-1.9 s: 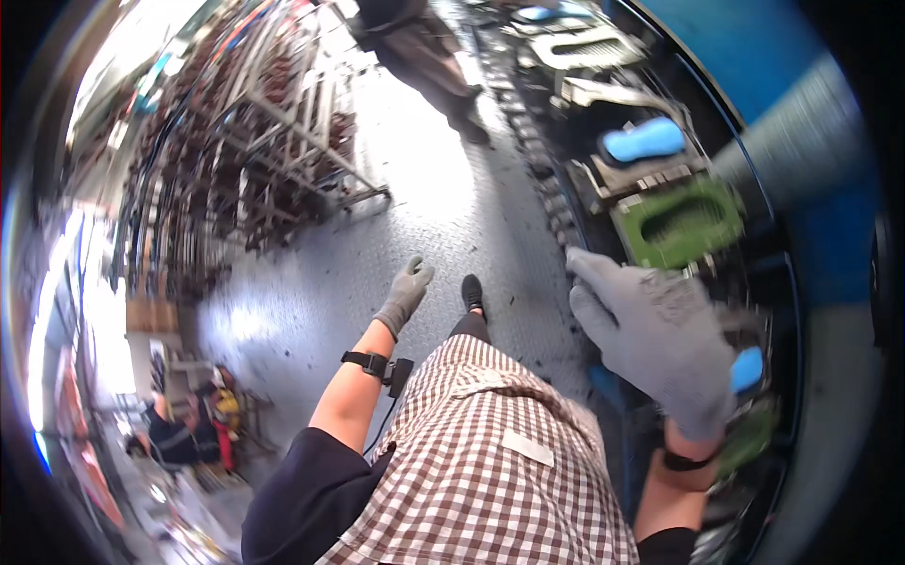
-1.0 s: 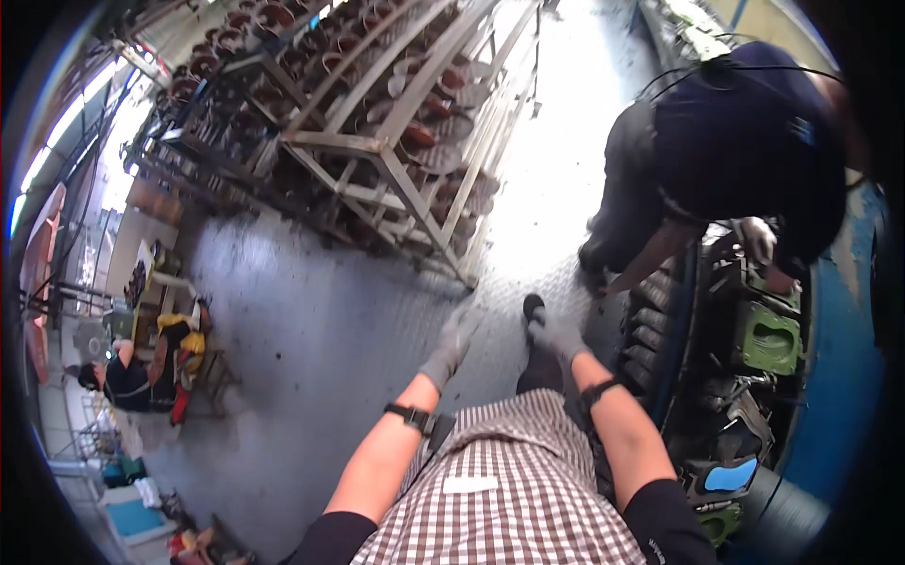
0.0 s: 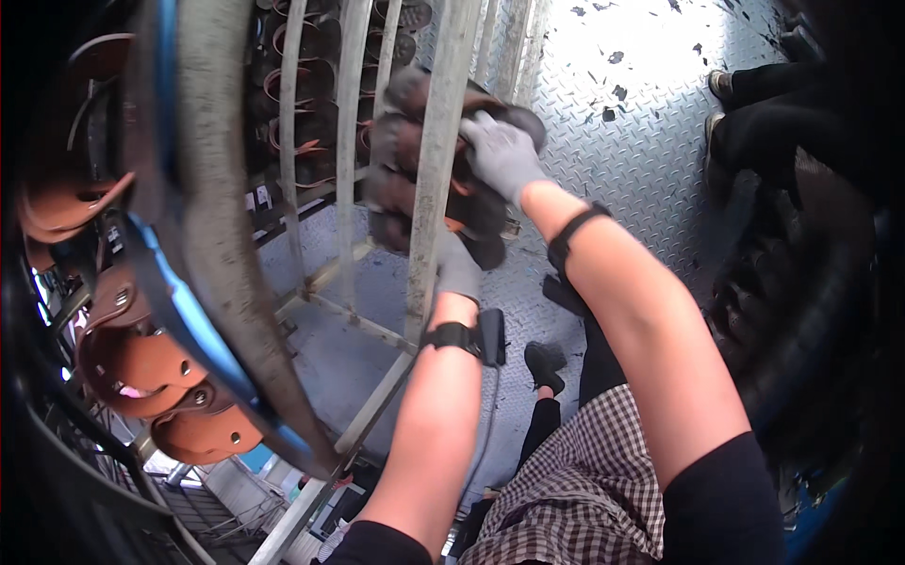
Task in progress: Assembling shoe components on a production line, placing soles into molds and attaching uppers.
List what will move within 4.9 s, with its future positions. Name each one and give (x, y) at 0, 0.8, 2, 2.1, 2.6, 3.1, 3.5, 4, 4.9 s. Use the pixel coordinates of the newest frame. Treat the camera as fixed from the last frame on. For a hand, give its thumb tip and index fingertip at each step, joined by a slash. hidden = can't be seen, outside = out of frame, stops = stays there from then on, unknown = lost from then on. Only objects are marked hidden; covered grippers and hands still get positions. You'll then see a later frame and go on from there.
brown sandal upper with blue insole: (431, 237) (461, 420) outside outside outside outside outside outside (589, 557)
brown sandal upper with blue insole: (428, 195) (468, 413) (564, 561) (562, 562) outside stops
brown sandal upper with blue insole: (438, 148) (645, 482) outside (524, 564) outside outside stops
brown sandal upper with blue insole: (464, 110) (660, 494) outside outside outside outside stops
left hand: (433, 216)/(435, 216) (456, 416)/(451, 393) outside/(575, 561) outside/(572, 563) outside outside outside/(607, 560) outside/(598, 557) outside/(612, 557)
right hand: (472, 147)/(466, 127) (650, 490)/(652, 471) outside outside/(514, 564) outside outside outside outside (580, 561)/(586, 563)

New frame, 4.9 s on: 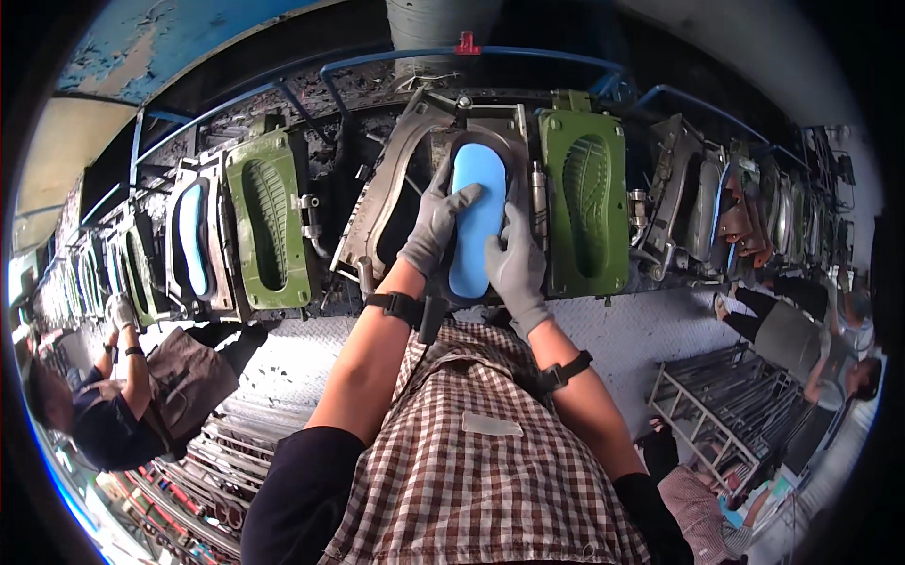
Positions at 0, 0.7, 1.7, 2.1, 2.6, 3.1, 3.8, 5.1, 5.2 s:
brown sandal upper with blue insole: (477, 219) (487, 190) (497, 197) stops
brown sandal upper with blue insole: (730, 212) (731, 211) (704, 205) (682, 230) (696, 207) (718, 211) stops
brown sandal upper with blue insole: (749, 223) (749, 223) (749, 223) (749, 223) (749, 223) (754, 218) (797, 237) (783, 235) (785, 226)
brown sandal upper with blue insole: (764, 233) (764, 233) (764, 233) (764, 233) (764, 233) (747, 232) (805, 232) stops
left hand: (480, 189)/(459, 154) (539, 214)/(513, 180) (685, 272)/(683, 263) (688, 210)/(676, 206) (702, 185)/(685, 174) (739, 233)/(740, 201) (784, 226)/(773, 208) (779, 219)/(769, 194) (778, 208)/(766, 185)
right hand: (493, 238)/(510, 205) (716, 247)/(730, 253) (696, 241)/(693, 232) (693, 237)/(692, 220) (707, 213)/(712, 191) (751, 254)/(759, 243) (794, 257)/(792, 248) (775, 238)/(776, 229) (779, 230)/(783, 220)

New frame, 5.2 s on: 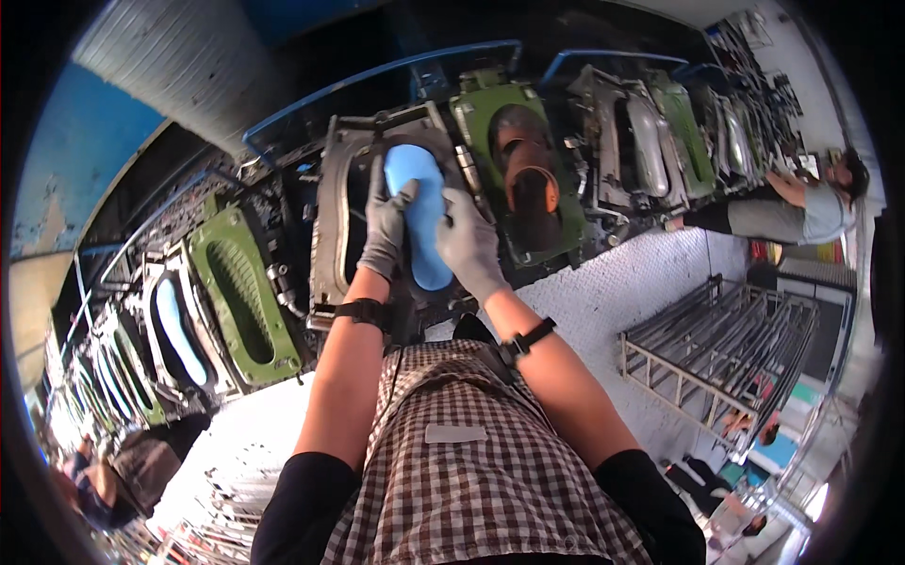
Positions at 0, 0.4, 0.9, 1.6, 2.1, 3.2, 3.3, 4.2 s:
brown sandal upper with blue insole: (419, 215) (440, 208) (455, 197) stops
brown sandal upper with blue insole: (526, 172) (526, 172) (585, 144) (699, 109) (667, 172) (656, 135) (660, 135) (675, 154)
hinged metal mold frame: (604, 141) (604, 141) (604, 141) (604, 141) (604, 141) (604, 141) (604, 141) (641, 167)
left hand: (414, 182)/(383, 156) (426, 197)/(391, 173) (573, 165)/(565, 144) (645, 156)/(632, 151) (664, 202)/(651, 188) (655, 174)/(636, 147) (670, 189)/(651, 161) (670, 241)/(664, 227)
right hand: (442, 218)/(448, 192) (484, 221)/(494, 194) (604, 211)/(616, 193) (697, 148)/(700, 137) (676, 224)/(668, 209) (642, 152)/(634, 147) (625, 155)/(618, 152) (635, 116)/(630, 102)

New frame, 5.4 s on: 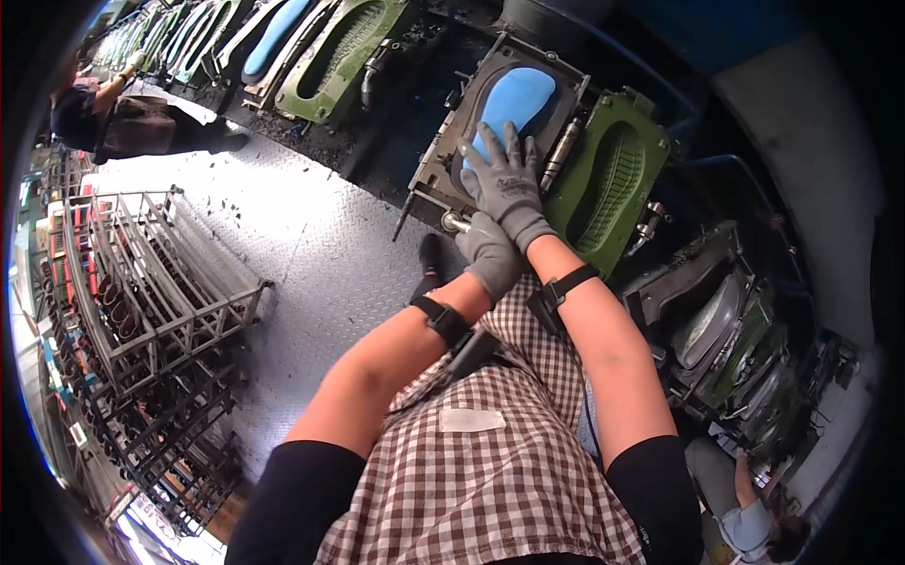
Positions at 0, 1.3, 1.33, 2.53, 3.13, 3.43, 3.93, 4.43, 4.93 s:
hinged metal mold frame: (455, 134) (482, 160) (482, 160) (482, 160) hidden hidden hidden hidden hidden
pair of brown sandal uppers: hidden hidden hidden (170, 344) (176, 349) (178, 340) (325, 369) (468, 328) (494, 351)
pair of brown sandal uppers: hidden hidden hidden (139, 319) (159, 307) (155, 319) (210, 290) (291, 342) (377, 424)
left hand: (477, 210)/(488, 211) (351, 251)/(353, 254) (342, 261)/(347, 263) (173, 328)/(177, 340) (174, 340)/(185, 339) (175, 338)/(182, 345) (339, 367)/(341, 367) (467, 335)/(466, 333) (511, 355)/(507, 352)
right hand: (467, 173)/(465, 140) (515, 71)/(523, 61) (529, 71)/(537, 63) (166, 286)/(160, 274) (164, 290)/(153, 288) (157, 305)/(157, 305) (211, 307)/(208, 303) (292, 334)/(291, 328) (425, 453)/(419, 444)

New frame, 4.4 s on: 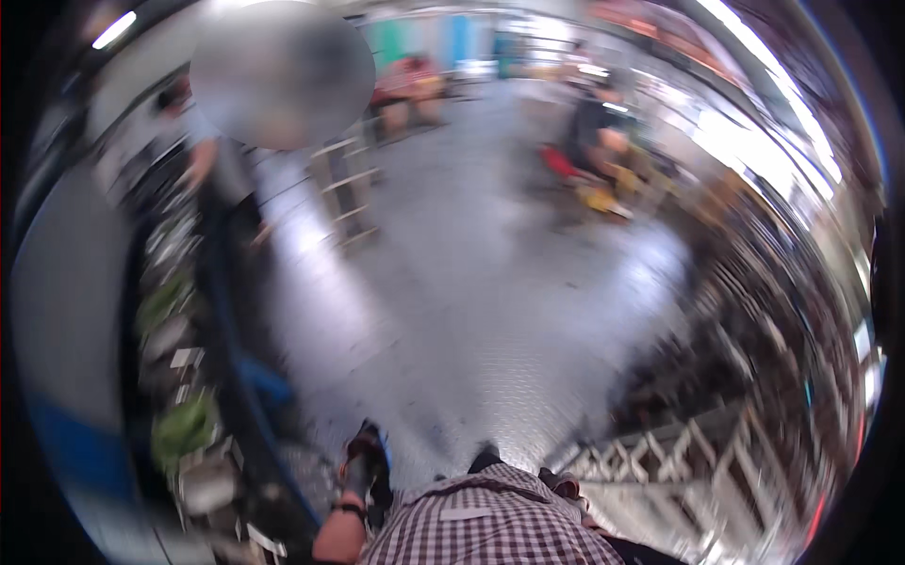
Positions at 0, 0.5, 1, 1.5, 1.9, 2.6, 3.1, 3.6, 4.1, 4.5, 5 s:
pair of brown sandal uppers: (368, 459) (350, 432) (294, 416) (210, 337) (188, 290) (174, 252) (181, 218) hidden hidden hidden hidden
pair of brown sandal uppers: (561, 487) (499, 386) (439, 285) (394, 258) (367, 245) (347, 208) (365, 205) (373, 217) (361, 199) (360, 197) (360, 205)
left hand: (372, 452)/(377, 449) (338, 420)/(343, 421) (293, 419)/(284, 427) (206, 338)/(211, 348) (189, 291)/(189, 300) (165, 257)/(172, 262) (187, 206)/(190, 211) (235, 177)/(239, 182) (237, 176)/(242, 181) (235, 175)/(241, 180) (220, 179)/(226, 184)
right hand: (558, 493)/(561, 495) (460, 339)/(466, 346) (415, 285)/(422, 290) (382, 257)/(390, 260) (370, 248)/(377, 249) (346, 212)/(354, 216) (365, 212)/(368, 219) (374, 224)/(375, 231) (361, 208)/(367, 216) (358, 205)/(366, 213) (360, 213)/(365, 219)

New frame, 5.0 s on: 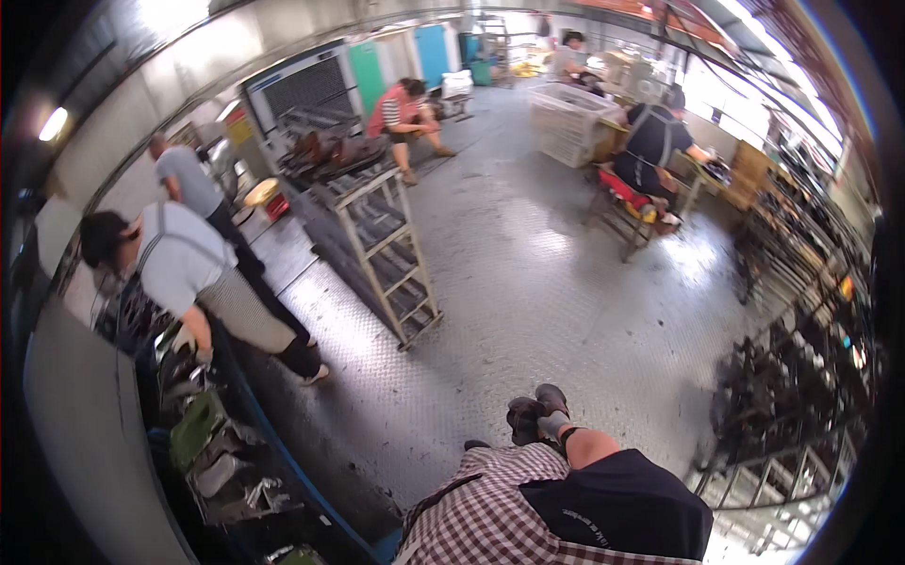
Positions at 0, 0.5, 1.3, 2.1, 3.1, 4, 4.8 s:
pair of brown sandal uppers: hidden outside outside (252, 542) hidden (204, 486) (213, 460)
pair of brown sandal uppers: (537, 414) (487, 406) (452, 383) (426, 374) (410, 353) (381, 339) (386, 329)
left hand: (333, 500)/(342, 493) outside outside (248, 547)/(251, 555) (215, 495)/(228, 507) (195, 484)/(206, 486) (214, 449)/(223, 463)
right hand: (539, 422)/(542, 422) (478, 411)/(481, 405) (456, 396)/(459, 389) (429, 378)/(436, 373) (413, 360)/(423, 357) (383, 343)/(394, 340) (386, 333)/(398, 333)

